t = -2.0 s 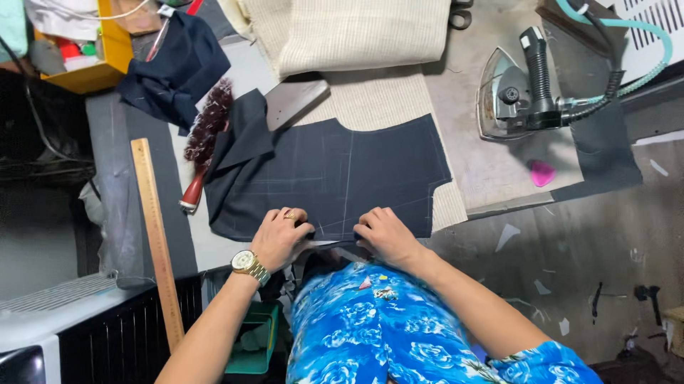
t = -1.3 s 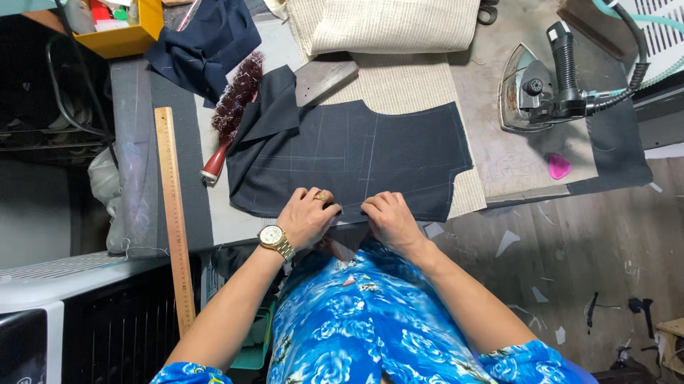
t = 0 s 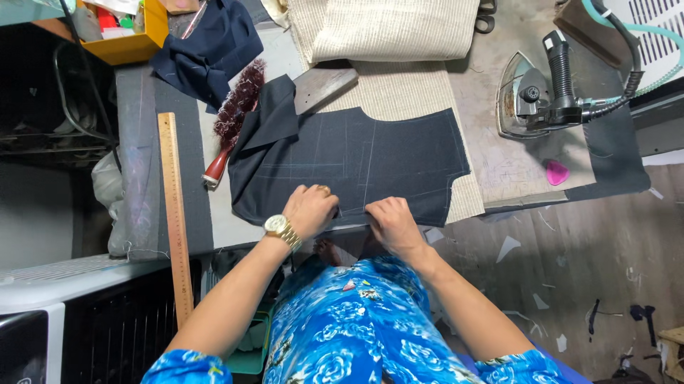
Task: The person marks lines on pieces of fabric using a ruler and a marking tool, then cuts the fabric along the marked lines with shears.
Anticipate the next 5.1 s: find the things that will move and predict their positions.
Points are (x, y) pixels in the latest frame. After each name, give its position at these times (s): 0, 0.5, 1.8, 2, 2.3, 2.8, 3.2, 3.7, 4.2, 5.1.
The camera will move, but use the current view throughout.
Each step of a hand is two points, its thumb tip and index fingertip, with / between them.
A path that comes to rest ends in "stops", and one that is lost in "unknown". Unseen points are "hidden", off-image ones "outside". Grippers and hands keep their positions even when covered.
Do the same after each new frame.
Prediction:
left hand: (332, 207)/(332, 205) (331, 203)/(332, 201) (340, 206)/(337, 192) (341, 207)/(339, 192) (342, 209)/(339, 193) (340, 209)/(338, 196) (332, 206)/(335, 198) (340, 202)/(338, 195) (339, 206)/(338, 197) (323, 163)/(331, 151)

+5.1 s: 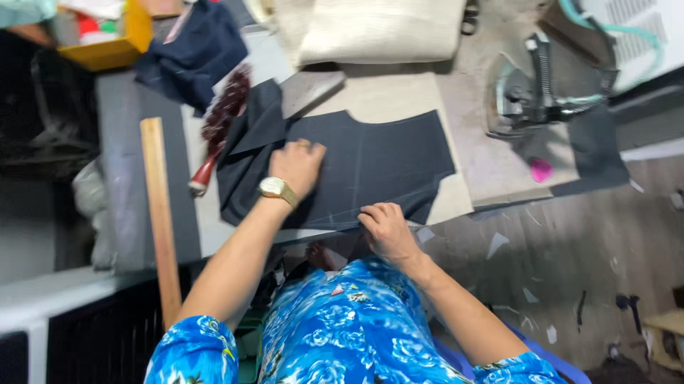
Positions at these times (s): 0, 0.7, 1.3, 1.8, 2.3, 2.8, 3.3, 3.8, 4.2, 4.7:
dark chalk-marked fabric panel: (336, 170) (337, 165) (347, 159) (347, 159) (347, 159) (338, 163) stops
large metal shears: (469, 18) (469, 18) (469, 18) (469, 18) (469, 18) (459, 16) (456, 63) (492, 164) (498, 232) (491, 259)
left hand: (312, 166)/(320, 153) (389, 190)/(396, 179) (369, 164)/(374, 146) (314, 147)/(309, 133) (264, 168)/(262, 161) (224, 213)/(219, 202) (214, 231)/(217, 227) (644, 187)/(650, 183) (378, 157)/(383, 165) (463, 221)/(457, 198)
right hand: (368, 227)/(363, 217) (438, 214)/(441, 208) (416, 176)/(417, 169) (479, 120)/(482, 116) (520, 68)/(525, 50) (475, 22)/(469, 12) (471, 74)/(472, 64) (486, 190)/(484, 194) (495, 257)/(495, 268) (508, 282)/(502, 300)

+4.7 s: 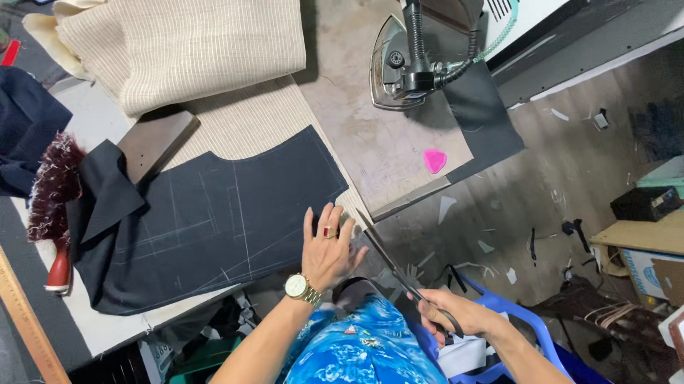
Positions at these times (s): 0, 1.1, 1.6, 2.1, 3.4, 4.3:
large metal shears: (400, 275) (384, 250) (379, 241) (377, 235) (364, 207) (357, 193)
left hand: (364, 244)/(351, 222) (353, 219)/(355, 221) (354, 219)/(356, 221) (354, 221)/(356, 222) (353, 223)/(356, 221) (358, 226)/(356, 225)
right hand: (414, 300)/(416, 315) (388, 283)/(387, 282) (379, 272)/(382, 272) (378, 268)/(381, 274) (364, 236)/(373, 245) (359, 221)/(366, 234)

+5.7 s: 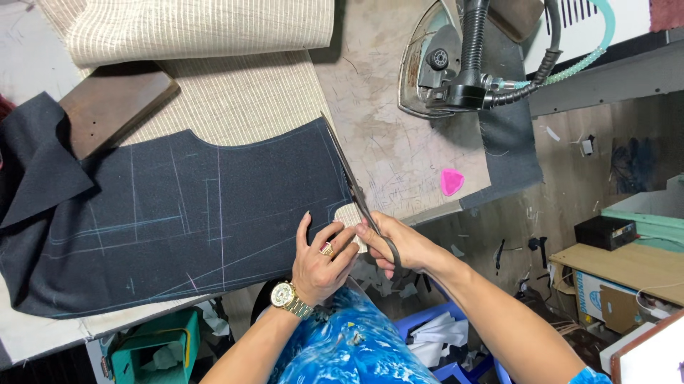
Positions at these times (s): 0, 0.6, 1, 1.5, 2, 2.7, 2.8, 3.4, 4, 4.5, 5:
large metal shears: (357, 194) (353, 184) (376, 205) (458, 223) (462, 148) (402, 75) (404, 75) (412, 77) (390, 72) (373, 73) (374, 73)
steam iron: (450, 61) (450, 61) (450, 61) (461, 52) outside stops
left hand: (356, 251)/(357, 248) (357, 250)/(357, 247) (370, 251)/(358, 245) (492, 51)/(468, 16) (465, 30)/(438, 11) (349, 154)/(336, 144) (350, 154)/(337, 145) (366, 327)/(362, 326) (321, 189)/(323, 172) stops
right hand: (355, 223)/(360, 238) (348, 216)/(356, 230) (380, 235)/(383, 252) (482, 259)/(473, 250) (494, 173)/(494, 179) (449, 94)/(450, 83) (448, 93)/(451, 80) (460, 84)/(461, 85) (443, 76)/(446, 75) (428, 79)/(417, 82) (425, 78)/(425, 73)

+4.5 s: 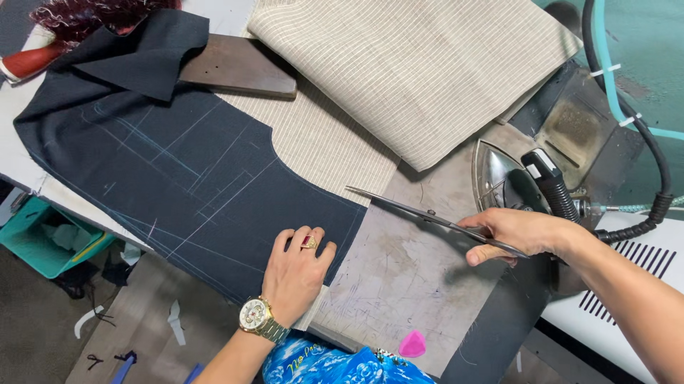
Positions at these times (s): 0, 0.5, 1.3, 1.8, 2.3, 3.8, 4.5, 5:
large metal shears: (431, 215) (431, 215) (408, 211) (390, 206) (379, 202) (342, 208) (308, 209) (291, 207)
left hand: (314, 257)/(329, 246) (314, 254)/(330, 244) (316, 255)/(330, 243) (317, 255)/(329, 244) (254, 168)/(256, 164) (257, 165)/(257, 157) stops
right hand: (465, 263)/(456, 251) (464, 260)/(467, 252) (441, 255)/(445, 249) (418, 251)/(414, 242) (404, 251)/(413, 244) (353, 259)/(371, 263) (314, 260)/(331, 267) (284, 254)/(300, 264)

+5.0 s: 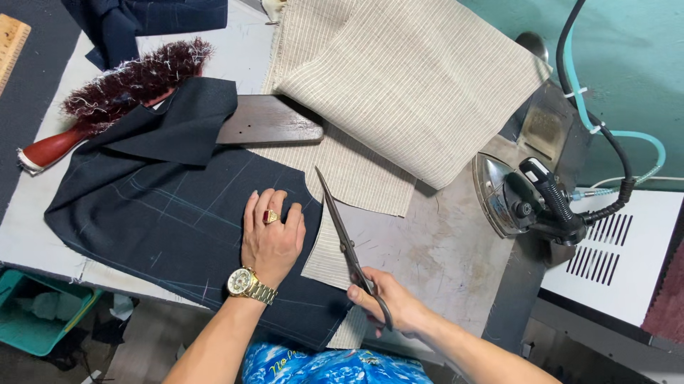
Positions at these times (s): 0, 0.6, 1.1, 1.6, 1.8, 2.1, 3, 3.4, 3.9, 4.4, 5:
large metal shears: (348, 247) (333, 241) (414, 279) (476, 262) stops
wooden ruler: (10, 48) (10, 48) (10, 48) (10, 48) (10, 48) (10, 48) (199, 275) (199, 253) (181, 244) (221, 261) (215, 268)
pink tailor's chalk: (449, 336) (449, 336) (449, 336) (449, 336) (449, 336) (444, 333) (314, 284) (308, 281) (302, 283) (293, 279) (298, 277)
left hand: (300, 213)/(297, 206) (298, 213)/(295, 207) (307, 219)/(295, 213) (320, 233)/(315, 226) (314, 231)/(313, 226) (104, 201)/(113, 191) (199, 263)/(218, 240) (189, 253)/(204, 234) (169, 249)/(183, 234) (213, 267)/(224, 253) (207, 271)/(219, 253)
right hand: (346, 289)/(353, 293) (325, 283)/(334, 287) (409, 323)/(403, 306) (476, 302)/(481, 277) (477, 310)/(480, 288) (430, 333)/(443, 322) (320, 277)/(316, 273) (308, 277)/(307, 274) (303, 278)/(303, 277) (294, 275)/(295, 274) (297, 273)/(297, 272)

